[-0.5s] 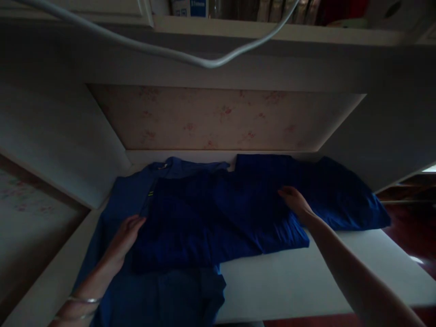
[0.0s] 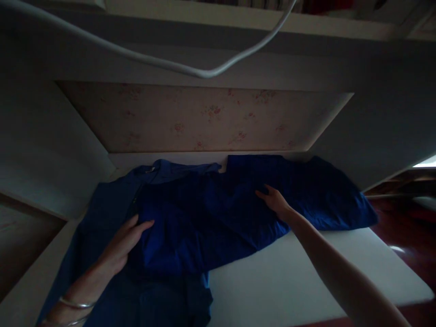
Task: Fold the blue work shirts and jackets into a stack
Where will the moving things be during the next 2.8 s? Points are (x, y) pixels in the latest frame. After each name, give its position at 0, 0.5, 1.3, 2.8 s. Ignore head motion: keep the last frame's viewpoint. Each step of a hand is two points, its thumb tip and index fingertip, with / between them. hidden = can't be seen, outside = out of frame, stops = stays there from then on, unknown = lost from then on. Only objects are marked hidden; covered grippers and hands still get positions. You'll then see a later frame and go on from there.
dark blue work jacket with reflective stripe: (208, 221) (307, 187) (302, 191) (302, 191)
lighter blue short-sleeved work shirt: (140, 292) (140, 292) (142, 261) (198, 244)
left hand: (152, 221)/(148, 219) (231, 192)/(223, 187) (216, 315)/(224, 297) (97, 222)/(87, 220)

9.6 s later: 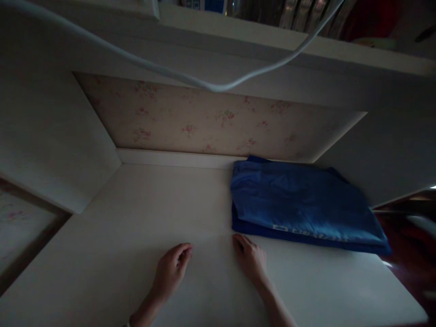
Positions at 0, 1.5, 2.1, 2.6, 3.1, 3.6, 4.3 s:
lighter blue short-sleeved work shirt: (303, 202) (310, 208) (247, 266) (156, 266) (166, 264) (155, 275) (174, 253)
left hand: (190, 249)/(192, 248) (286, 208)/(290, 216) outside unknown
right hand: (236, 240)/(232, 238) (238, 251)/(233, 250) (339, 278)/(323, 270) (217, 239)/(215, 237) (262, 263)/(259, 265) outside/(211, 309) (229, 199)/(227, 198)

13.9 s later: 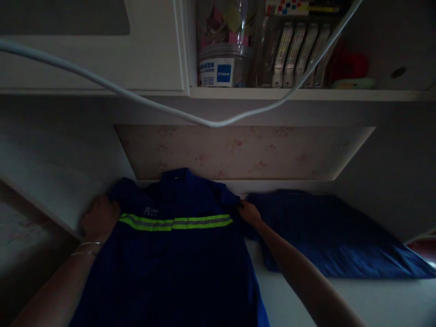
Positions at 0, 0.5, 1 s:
left hand: (116, 202)/(110, 203) (189, 239)/(188, 228) (202, 259)/(201, 245)

